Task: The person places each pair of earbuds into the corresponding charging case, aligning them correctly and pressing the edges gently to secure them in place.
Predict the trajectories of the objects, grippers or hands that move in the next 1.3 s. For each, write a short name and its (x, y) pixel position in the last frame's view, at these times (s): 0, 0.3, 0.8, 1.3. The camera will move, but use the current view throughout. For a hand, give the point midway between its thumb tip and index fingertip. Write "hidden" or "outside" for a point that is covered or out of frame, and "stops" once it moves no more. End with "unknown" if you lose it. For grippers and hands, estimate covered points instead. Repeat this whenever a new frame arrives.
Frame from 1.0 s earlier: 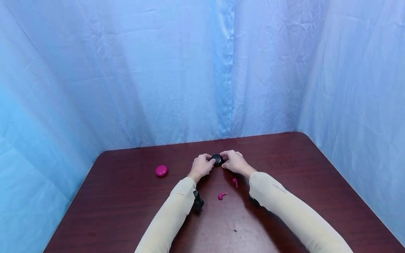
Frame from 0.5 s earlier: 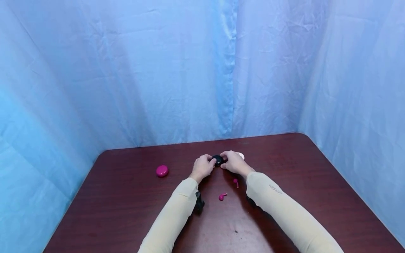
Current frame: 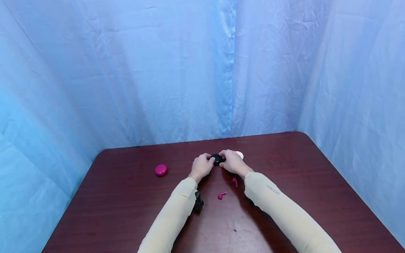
left hand: (215, 157) (216, 157) (215, 156) (195, 156)
right hand: (222, 159) (223, 159) (223, 157) (213, 155)

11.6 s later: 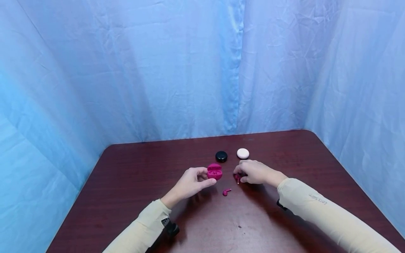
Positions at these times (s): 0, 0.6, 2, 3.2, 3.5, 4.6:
magenta earbud: (239, 179) (237, 179) (233, 176) (227, 169) (225, 168) (219, 166)
right hand: (241, 176) (238, 177) (237, 172) (230, 168) (229, 168) (223, 166)

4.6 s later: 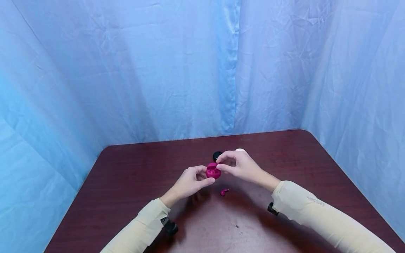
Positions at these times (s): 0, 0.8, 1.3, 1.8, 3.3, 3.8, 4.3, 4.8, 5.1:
right hand: (221, 166) (219, 166) (218, 167) (216, 167) (220, 166) (221, 165) (222, 179) (224, 194) (224, 196)

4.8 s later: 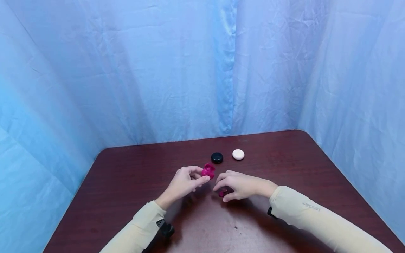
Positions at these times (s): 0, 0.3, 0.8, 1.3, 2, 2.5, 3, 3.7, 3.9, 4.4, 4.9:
magenta earbud: (222, 193) (222, 193) (222, 193) (221, 193) (223, 193) (223, 194) (223, 194) (224, 193) (223, 193) (220, 187) (222, 182)
right hand: (222, 195) (222, 197) (223, 196) (223, 196) (223, 196) (224, 196) (224, 195) (224, 195) (223, 194) (222, 187) (224, 184)

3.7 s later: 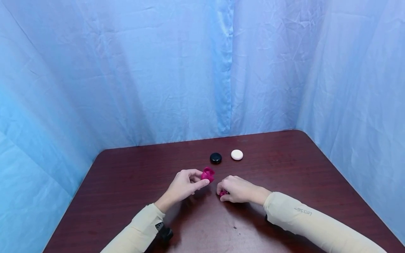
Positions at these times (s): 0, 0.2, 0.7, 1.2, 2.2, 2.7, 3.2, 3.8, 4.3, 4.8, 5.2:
magenta earbud: (223, 193) (221, 193) (219, 187) (221, 182) (221, 178) (219, 174) (217, 171) (215, 170) stops
right hand: (223, 196) (222, 195) (220, 187) (222, 184) (223, 175) (223, 172) (222, 170) (221, 170) stops

